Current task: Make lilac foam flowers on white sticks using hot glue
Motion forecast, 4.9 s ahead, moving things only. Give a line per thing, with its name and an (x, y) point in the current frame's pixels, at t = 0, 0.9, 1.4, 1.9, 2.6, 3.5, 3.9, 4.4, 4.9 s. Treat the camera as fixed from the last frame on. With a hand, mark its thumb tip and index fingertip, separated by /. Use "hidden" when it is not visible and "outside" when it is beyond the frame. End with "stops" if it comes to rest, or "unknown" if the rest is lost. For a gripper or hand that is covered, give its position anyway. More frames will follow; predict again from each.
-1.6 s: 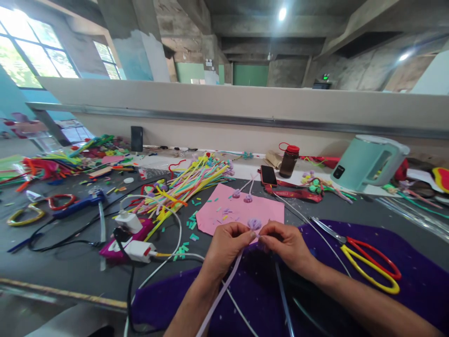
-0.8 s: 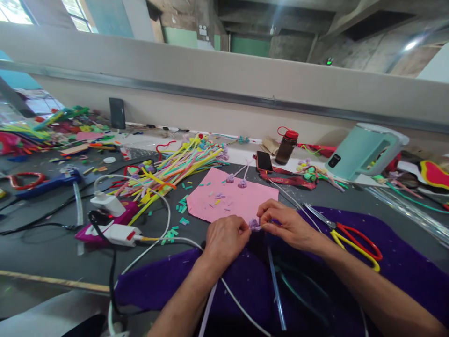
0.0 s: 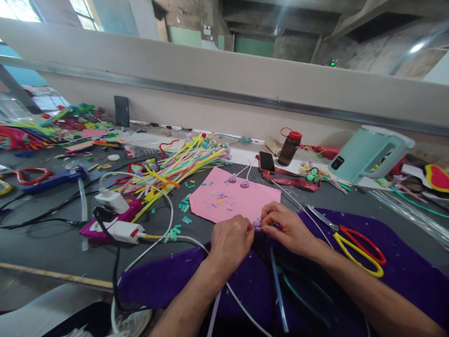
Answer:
lilac flower on a long stem: (257, 225) (257, 225) (258, 225) (255, 219) (260, 222) (247, 208) (239, 199) (235, 203) (236, 202)
left hand: (249, 228)/(249, 232) (251, 228)/(250, 233) (252, 228)/(252, 234) (246, 223)/(248, 227) (254, 228)/(255, 233) (251, 218)/(248, 220) (239, 209)/(240, 211) (241, 209)/(234, 217) (240, 209)/(236, 216)
right hand: (265, 229)/(265, 232) (264, 228)/(265, 231) (264, 227)/(266, 230) (273, 213)/(272, 218) (269, 234)/(259, 213) (268, 218)/(264, 219) (237, 220)/(240, 225) (239, 220)/(243, 226) (238, 230)/(241, 235)

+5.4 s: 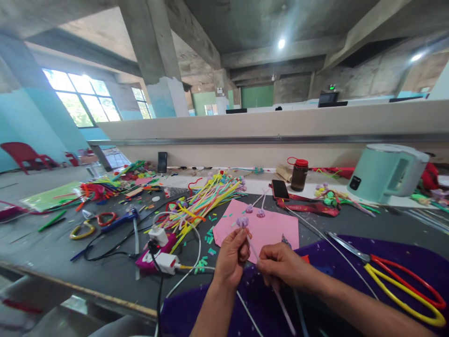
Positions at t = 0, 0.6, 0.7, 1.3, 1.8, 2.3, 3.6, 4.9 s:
lilac flower on a long stem: (243, 225) (235, 222) (235, 222) (241, 225) (257, 231) (251, 227) (251, 229) (257, 229)
left hand: (248, 230)/(249, 237) (241, 229)/(242, 231) (241, 230)/(242, 231) (243, 231)/(248, 237) (258, 238)/(259, 248) (253, 235)/(259, 243) (260, 239)/(259, 240) (261, 238)/(260, 240)
right hand: (258, 267)/(264, 273) (261, 286)/(270, 298) (261, 286)/(269, 298) (261, 272)/(265, 283) (258, 249)/(261, 253) (264, 237)/(266, 246) (263, 244)/(260, 251) (264, 235)/(264, 238)

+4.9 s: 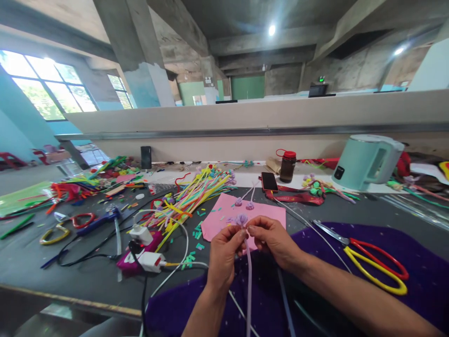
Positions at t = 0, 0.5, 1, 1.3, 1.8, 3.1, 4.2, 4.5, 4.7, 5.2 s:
lilac flower on a long stem: (242, 223) (246, 225) (247, 225) (247, 225) (249, 223) (252, 226) (263, 237) stops
left hand: (246, 232)/(245, 234) (248, 234)/(246, 236) (247, 234)/(246, 236) (247, 234)/(247, 237) (250, 234)/(249, 238) (246, 234)/(246, 238) (260, 245)/(254, 252) stops
right hand: (248, 229)/(249, 232) (248, 230)/(252, 233) (248, 232)/(252, 233) (248, 231)/(252, 233) (250, 230)/(254, 232) (248, 234)/(249, 235) (268, 216)/(260, 220) (264, 226)/(257, 234) stops

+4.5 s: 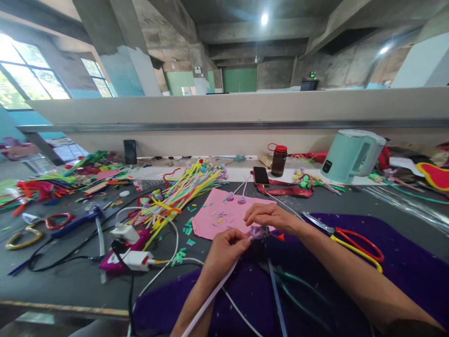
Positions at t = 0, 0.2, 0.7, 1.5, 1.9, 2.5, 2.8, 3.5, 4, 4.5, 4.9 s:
lilac flower on a long stem: (255, 232) (256, 232) (254, 232) (235, 217) (224, 214) (235, 221) (232, 219) (229, 222) (199, 213) (213, 220) (195, 218)
left hand: (252, 240)/(247, 247) (251, 240)/(246, 246) (250, 238)/(246, 245) (234, 229)/(232, 232) (228, 224)/(231, 230) (240, 229)/(240, 231) (237, 228)/(238, 229) (236, 230)/(236, 232) (205, 218)/(206, 220) (213, 226)/(218, 225) (203, 228)/(205, 223)
right hand: (254, 221)/(248, 228) (254, 220)/(247, 225) (254, 220)/(248, 226) (252, 224)/(252, 226) (246, 234)/(244, 241) (234, 241)/(239, 248) (234, 244)/(242, 250) (234, 250)/(241, 256) (248, 265)/(254, 269) (241, 221)/(239, 225) (233, 223)/(234, 223)

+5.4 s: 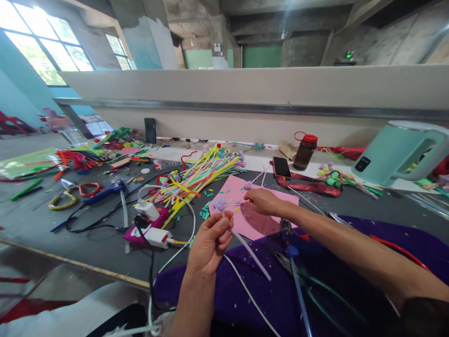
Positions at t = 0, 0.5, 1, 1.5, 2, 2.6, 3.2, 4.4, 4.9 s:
lilac flower on a long stem: (220, 208) (216, 208) (223, 203) (223, 201) (228, 204) (230, 203) (238, 207) (259, 203) (259, 204)
small lilac petal piece: hidden hidden hidden hidden hidden hidden (254, 214) (268, 217) (267, 214)
left hand: (230, 221)/(230, 217) (227, 221)/(225, 222) (228, 216)/(230, 217) (227, 215)/(229, 216) (231, 217)/(234, 220) (234, 217)/(236, 220) (239, 218)/(241, 221) (266, 213)/(264, 223) (267, 213)/(265, 224)
right hand: (252, 204)/(246, 201) (249, 207)/(244, 205) (239, 207)/(237, 205) (251, 201)/(246, 199) (260, 205)/(256, 208) (254, 206)/(252, 207) (259, 218)/(256, 216) (275, 220)/(273, 225) (269, 217)/(269, 217)

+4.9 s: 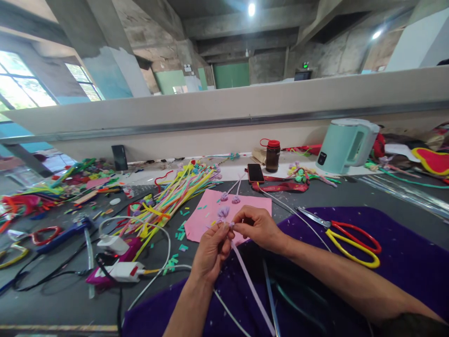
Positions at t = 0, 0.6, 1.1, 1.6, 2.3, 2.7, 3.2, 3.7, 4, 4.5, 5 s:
small lilac petal piece: (231, 225) (234, 227) (233, 229) (232, 231) (232, 233) (232, 233) (228, 229) hidden hidden hidden (225, 237)
left hand: (231, 224)/(232, 235) (229, 225)/(230, 231) (232, 227)/(234, 238) (230, 229)/(232, 242) (230, 232)/(232, 236) (230, 230)/(230, 238) (229, 228)/(230, 237) (225, 226)/(228, 227) (221, 226)/(227, 224) (226, 226)/(229, 226) (222, 225)/(228, 229)
right hand: (233, 227)/(233, 228) (238, 228)/(237, 228) (238, 231)/(235, 235) (235, 234)/(236, 238) (235, 234)/(234, 236) (235, 233)/(235, 236) (233, 233)/(231, 231) (236, 230)/(237, 234) (228, 246)/(227, 248) (225, 247)/(228, 250) (231, 241)/(232, 245)

